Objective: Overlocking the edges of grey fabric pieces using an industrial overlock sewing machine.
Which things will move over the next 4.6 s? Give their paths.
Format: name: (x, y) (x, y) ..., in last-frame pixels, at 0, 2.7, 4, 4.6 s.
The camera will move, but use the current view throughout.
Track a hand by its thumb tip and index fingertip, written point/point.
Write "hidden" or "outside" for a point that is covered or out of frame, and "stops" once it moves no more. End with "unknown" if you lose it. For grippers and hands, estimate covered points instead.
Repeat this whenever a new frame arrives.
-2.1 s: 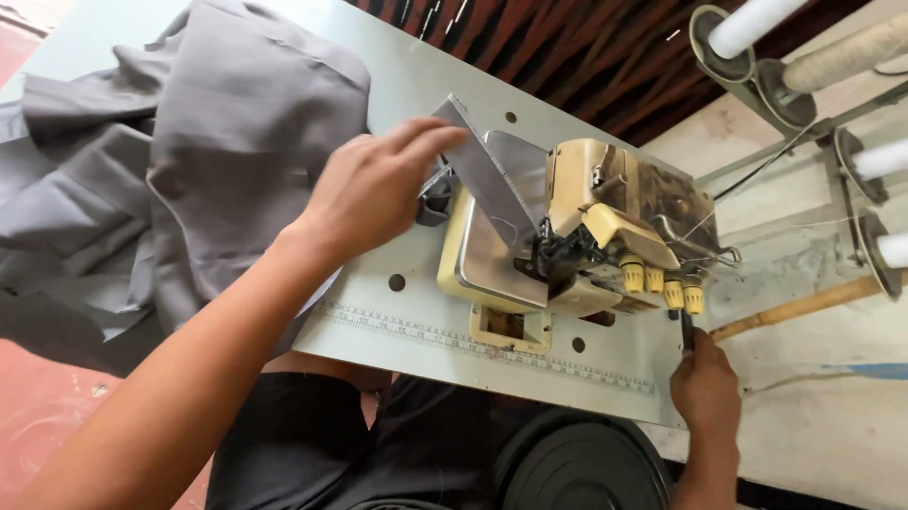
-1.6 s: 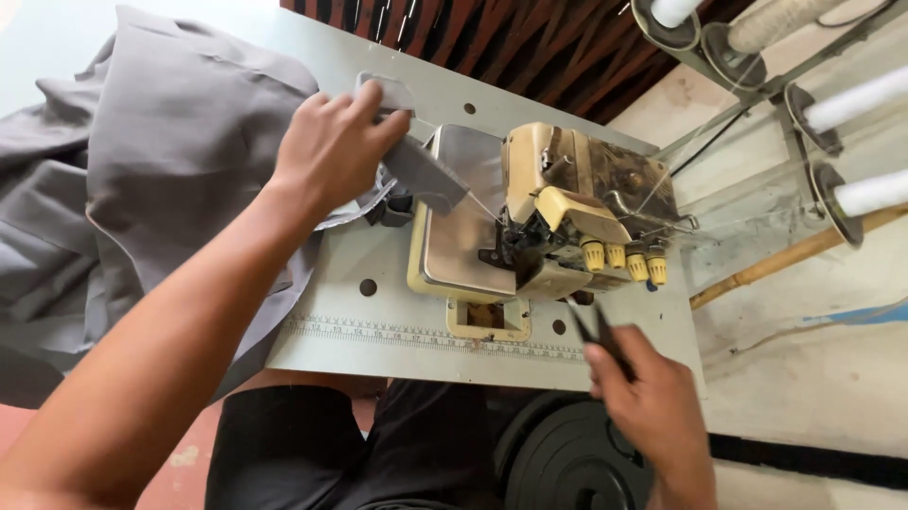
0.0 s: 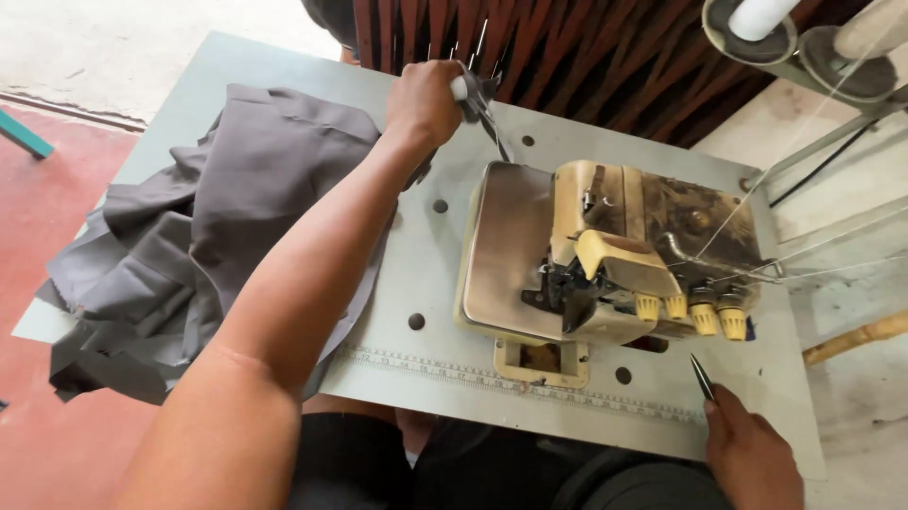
black tailor's scissors: (705, 385) (732, 384) stops
pile of grey fabric pieces: (213, 227) (216, 245) (194, 267) (231, 255)
left hand: (447, 101)/(471, 84) (343, 266)/(331, 226) (395, 424)/(414, 364) (371, 377)/(367, 357)
right hand: (710, 406)/(718, 389) (518, 438)/(518, 399) (290, 261)/(365, 171) (294, 251)/(377, 159)

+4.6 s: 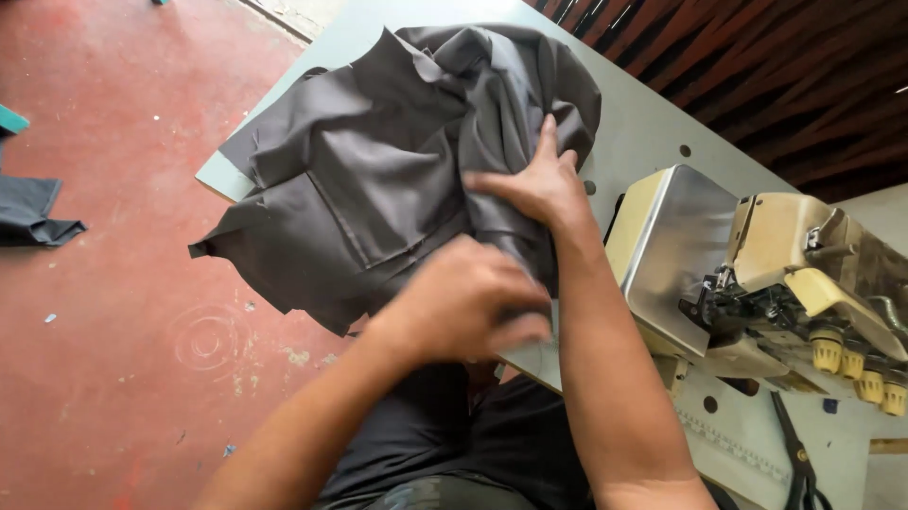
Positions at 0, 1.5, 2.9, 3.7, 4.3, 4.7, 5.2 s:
pile of grey fabric pieces: (404, 170) (423, 137) (476, 164) stops
long grey fabric panel: hidden hidden (631, 388) (628, 377) (629, 381) (645, 387) (637, 370)
left hand: (547, 330)/(544, 311) (396, 222)/(342, 143) (517, 280)/(557, 297) (732, 293)/(714, 295) (726, 373)/(736, 336) (728, 363)/(733, 324) (727, 356)/(724, 322)
right hand: (463, 186)/(554, 122) (576, 45)/outside (727, 405)/(712, 430) (609, 420)/(589, 414) (631, 446)/(630, 476) (649, 439)/(649, 477) (637, 440)/(642, 478)

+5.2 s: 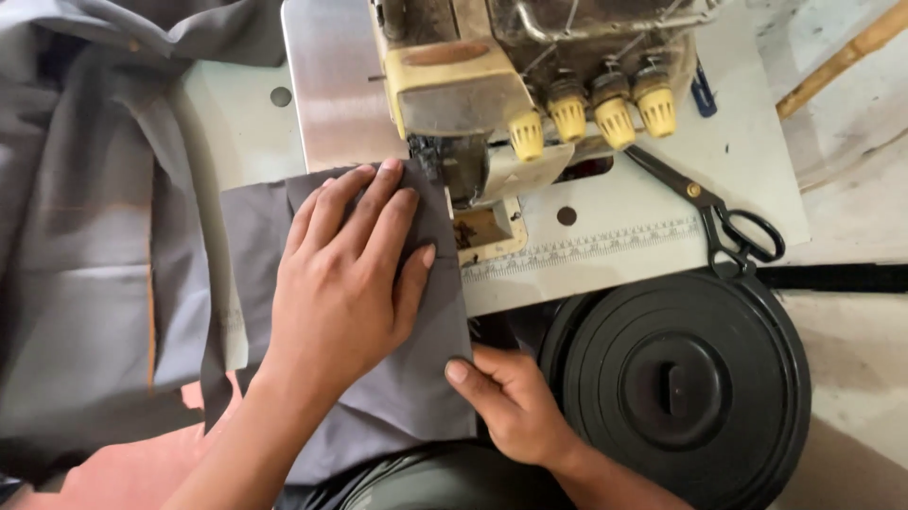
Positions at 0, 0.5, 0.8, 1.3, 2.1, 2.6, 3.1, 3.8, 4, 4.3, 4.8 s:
long grey fabric panel: (369, 319) (359, 256) (344, 226) (351, 211) (376, 244) (388, 246) (393, 233) (367, 227) (370, 224) (357, 203) (357, 159)
left hand: (429, 239)/(410, 193) (424, 225)/(415, 200) (428, 247)/(418, 189) (415, 209)/(405, 143) (388, 141)/(375, 107) (408, 164)/(406, 122) (400, 169)/(399, 139) (380, 131)/(379, 105) (382, 174)/(391, 121) (364, 104)/(374, 55) (393, 191)/(399, 148)
right hand: (452, 365)/(487, 393) (448, 339)/(485, 368) (446, 333)/(483, 362) (446, 321)/(491, 349) (444, 388)/(485, 401) (451, 366)/(499, 383) (452, 392)/(482, 407) (440, 364)/(462, 374) (444, 367)/(465, 383) (445, 326)/(457, 345) (453, 341)/(456, 331)

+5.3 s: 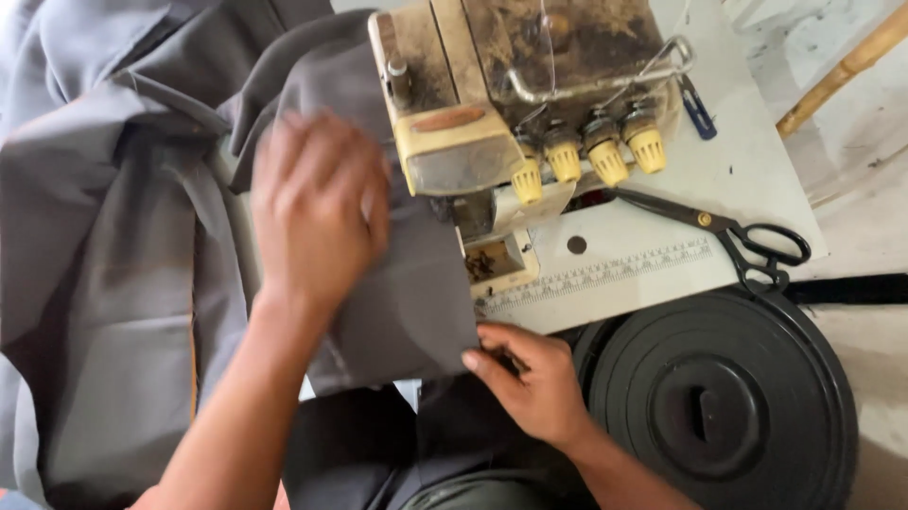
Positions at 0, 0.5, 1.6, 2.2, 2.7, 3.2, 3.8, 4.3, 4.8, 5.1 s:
black tailor's scissors: (718, 227) (718, 227) (718, 227) (718, 227) (718, 227) (683, 252) (571, 265) (733, 213) (723, 232) (724, 233)
long grey fabric panel: (383, 248) (382, 262) (354, 170) (323, 132) (310, 120) (272, 200) (200, 259) (336, 280) (330, 275) (360, 479)
left hand: (381, 169)/(383, 168) (389, 176)/(393, 119) (440, 280)/(419, 238) (439, 267)/(389, 148) (420, 236)/(401, 127) (348, 237)/(306, 169) (319, 356)/(297, 354) outside (345, 342)/(335, 329) (535, 497)/(510, 463)
right hand: (469, 360)/(475, 331) (465, 359)/(467, 343) (472, 349)/(470, 358) (453, 265)/(449, 295) (573, 243)/(566, 248) (667, 267)/(664, 251) (450, 277)/(479, 277) (704, 202)/(703, 171) (652, 221)/(670, 198) (453, 405)/(415, 361)

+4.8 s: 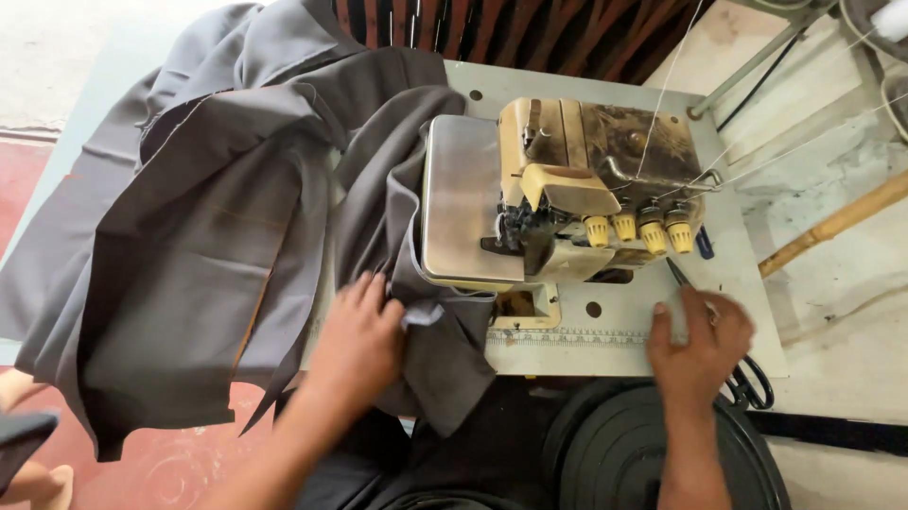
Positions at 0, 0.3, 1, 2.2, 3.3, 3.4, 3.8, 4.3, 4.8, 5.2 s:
long grey fabric panel: (404, 269) (384, 446) (462, 366) (471, 368) (492, 353) (492, 353) (496, 355) (486, 354) (483, 309) (470, 308)
left hand: (398, 328)/(391, 315) (538, 497)/(519, 466) (449, 278)/(420, 288) (499, 287)/(507, 269) (504, 292)/(516, 255) (504, 293)/(514, 261) (513, 294)/(514, 263) (506, 274)/(505, 254) (512, 272)/(511, 255) (495, 229)/(497, 204)
right hand: (666, 303)/(684, 287) (509, 381)/(472, 348) (521, 351)/(530, 328) (504, 311)/(503, 334) (517, 314)/(525, 344) (516, 313)/(528, 343) (515, 311)/(528, 342) (509, 311)/(514, 330) (498, 339)/(515, 369) (490, 360)/(517, 396)

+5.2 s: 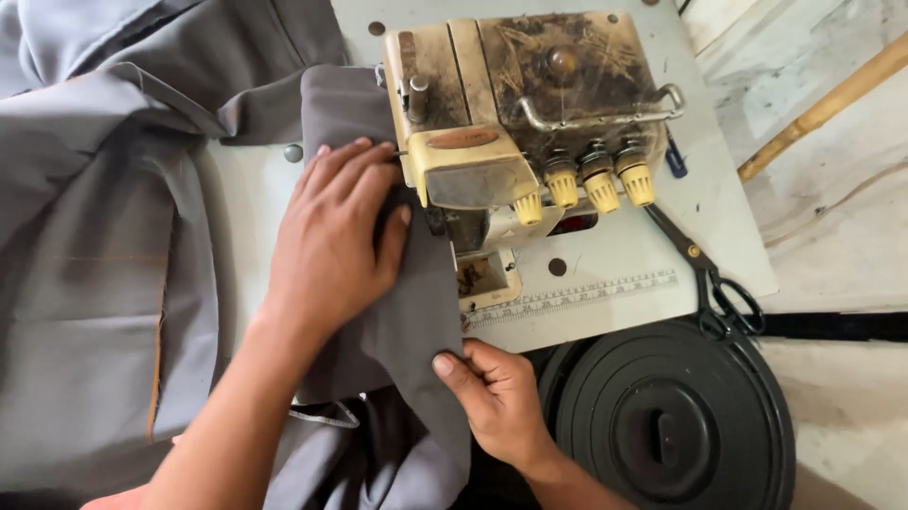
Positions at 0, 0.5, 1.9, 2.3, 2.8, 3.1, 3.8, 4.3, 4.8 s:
long grey fabric panel: (397, 312) (398, 302) (397, 278) (381, 279) (322, 321) (326, 313) (309, 267) (298, 246) (296, 225)
left hand: (402, 210)/(398, 176) (405, 230)/(405, 192) (402, 165)/(402, 118) (334, 319)/(281, 303) (163, 381)/(80, 345) (155, 293)/(97, 270) (153, 108)/(109, 65) (413, 328)/(431, 302) (401, 321)/(429, 275)
right hand: (440, 360)/(479, 393) (443, 391)/(477, 416) (449, 383)/(470, 410) (441, 406)/(449, 419) (450, 445)/(493, 474) (442, 407)/(488, 437) (435, 334)/(468, 373) (428, 308)/(416, 330) (518, 303)/(501, 304)

